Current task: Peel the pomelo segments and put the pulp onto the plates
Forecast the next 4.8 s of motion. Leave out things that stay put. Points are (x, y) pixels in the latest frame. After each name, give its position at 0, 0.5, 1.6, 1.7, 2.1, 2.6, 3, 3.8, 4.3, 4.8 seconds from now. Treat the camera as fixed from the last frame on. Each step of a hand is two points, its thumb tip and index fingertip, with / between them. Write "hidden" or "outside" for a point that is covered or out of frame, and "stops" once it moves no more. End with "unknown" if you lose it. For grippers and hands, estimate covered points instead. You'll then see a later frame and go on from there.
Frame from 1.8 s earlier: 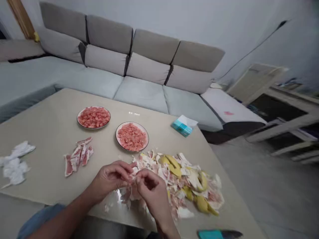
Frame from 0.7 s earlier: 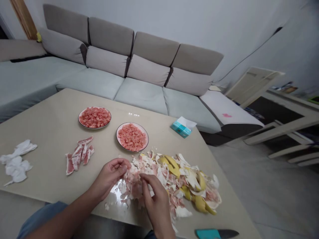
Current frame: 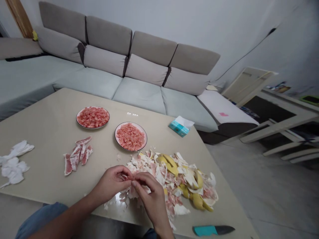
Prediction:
pink pomelo segment: (131, 178) (132, 178) (126, 171) (125, 168) (126, 167) (129, 169) (129, 170) (129, 174) stops
left hand: (134, 181)/(133, 178) (133, 181)/(132, 177) (129, 171)/(129, 168) (129, 171)/(129, 167) (130, 170)/(128, 164) (128, 169)/(127, 166) (128, 170)/(126, 166) (130, 176)/(128, 169) stops
right hand: (134, 182)/(132, 179) (137, 179)/(134, 180) (140, 149)/(136, 147) (139, 140)/(136, 138) (139, 147)/(135, 142) (132, 168)/(130, 166) (133, 169)/(132, 166) (131, 174)/(130, 174) (130, 178)/(129, 173) (130, 176)/(129, 178)

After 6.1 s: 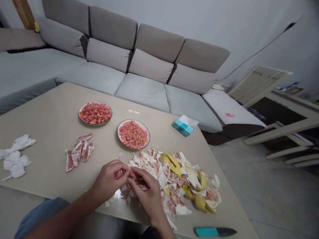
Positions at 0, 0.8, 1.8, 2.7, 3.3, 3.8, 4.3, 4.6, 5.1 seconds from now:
pink pomelo segment: (128, 172) (131, 167) (125, 172) (109, 175) (104, 173) (123, 165) (129, 166) (128, 173) (126, 169)
left hand: (126, 173)/(131, 175) (126, 171)/(128, 173) (124, 172)/(125, 175) (99, 161)/(107, 156) (98, 180)/(102, 164) (123, 164)/(123, 159) (129, 166)/(128, 163) (130, 169)/(130, 169) (126, 167)/(126, 164)
right hand: (130, 179)/(130, 168) (138, 172)/(135, 168) (128, 175)/(123, 176) (110, 177)/(115, 170) (104, 175)/(108, 176) (122, 166)/(124, 171) (127, 166)/(129, 171) (129, 172)/(131, 175) (129, 169)/(127, 166)

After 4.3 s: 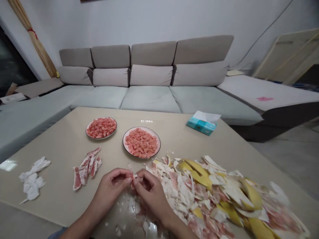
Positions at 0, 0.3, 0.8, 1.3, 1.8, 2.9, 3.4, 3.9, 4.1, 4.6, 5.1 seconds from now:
pink pomelo segment: (134, 179) (133, 187) (130, 183) (129, 185) (132, 188) (133, 186) (131, 185) (131, 187) (133, 186) (132, 184) (129, 184)
left hand: (133, 179)/(132, 175) (134, 182)/(135, 183) (129, 180)/(130, 177) (129, 182)/(130, 178) (132, 187)/(132, 183) (132, 187)/(132, 184) (131, 185)/(130, 183) (130, 188)/(131, 186) (130, 189)/(129, 187) (128, 182)/(126, 176) (127, 184)/(124, 181)
right hand: (132, 179)/(136, 185) (135, 187)/(138, 190) (133, 183)/(132, 179) (132, 183)/(129, 185) (136, 187)/(133, 188) (136, 186)/(132, 190) (135, 186)/(131, 188) (136, 189)/(130, 191) (137, 186)/(134, 188) (137, 178)/(134, 178) (130, 184)/(128, 182)

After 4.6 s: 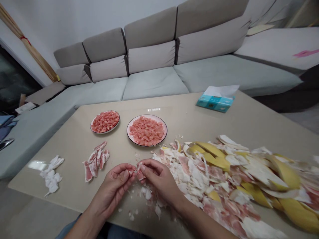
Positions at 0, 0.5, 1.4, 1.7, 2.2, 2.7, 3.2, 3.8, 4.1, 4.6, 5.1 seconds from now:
pink pomelo segment: (136, 173) (134, 173) (138, 177) (140, 176) (146, 178) (142, 172) (133, 175) (134, 173) stops
left hand: (131, 172)/(130, 166) (131, 173)/(128, 171) (137, 179)/(136, 178) (135, 178)/(133, 175) (128, 171)/(128, 166) (138, 130)/(137, 127) (134, 175)/(133, 170) (134, 175)/(132, 168) (132, 171)/(133, 168) stops
right hand: (140, 166)/(138, 167) (134, 173)/(134, 172) (143, 176)/(138, 179) (144, 176)/(140, 178) (138, 169)/(141, 177) (139, 166)/(137, 165) (133, 175)/(133, 168) (134, 173)/(135, 174) (132, 175)/(135, 176) (133, 174)/(137, 172) (134, 172)/(134, 173)

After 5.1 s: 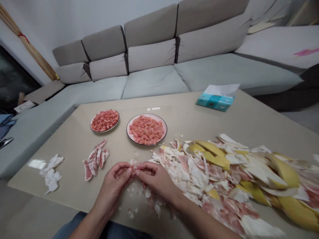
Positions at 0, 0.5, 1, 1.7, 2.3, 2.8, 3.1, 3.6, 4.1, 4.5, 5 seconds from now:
pink pomelo segment: (134, 169) (133, 170) (133, 168) (133, 179) (133, 177) (132, 175) (132, 176) (133, 176) (137, 178) (130, 173) (127, 172)
left hand: (133, 168)/(131, 165) (135, 173)/(132, 165) (133, 171)/(130, 169) (132, 177)/(136, 176) (131, 175)/(133, 176) (131, 173)/(133, 174) (132, 175)/(134, 176) (131, 176)/(134, 176) (133, 181)/(138, 185) (127, 170)/(128, 172) (127, 167)/(125, 166)
right hand: (134, 170)/(134, 172) (136, 170)/(136, 163) (136, 168)/(137, 169) (137, 175)/(134, 176) (137, 174)/(132, 168) (142, 172)/(133, 173) (145, 171)/(147, 185) (137, 175)/(133, 176) (143, 178)/(139, 181) (140, 174)/(140, 176) (139, 173)/(141, 175)

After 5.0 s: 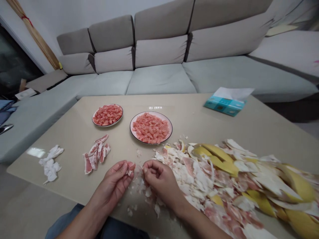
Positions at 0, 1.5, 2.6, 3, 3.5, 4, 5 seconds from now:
pink pomelo segment: (130, 169) (132, 171) (136, 171) (135, 173) (138, 172) (140, 127) hidden
left hand: (130, 164)/(128, 163) (131, 166)/(130, 167) (137, 175)/(137, 165) (137, 174)/(137, 171) (134, 169)/(137, 166) (143, 125)/(145, 123) (86, 148)/(94, 145)
right hand: (142, 171)/(144, 174) (135, 175)/(134, 176) (138, 173)/(135, 170) (135, 176)/(135, 174) (142, 167)/(139, 170) (154, 133)/(151, 135) (164, 160)/(159, 162)

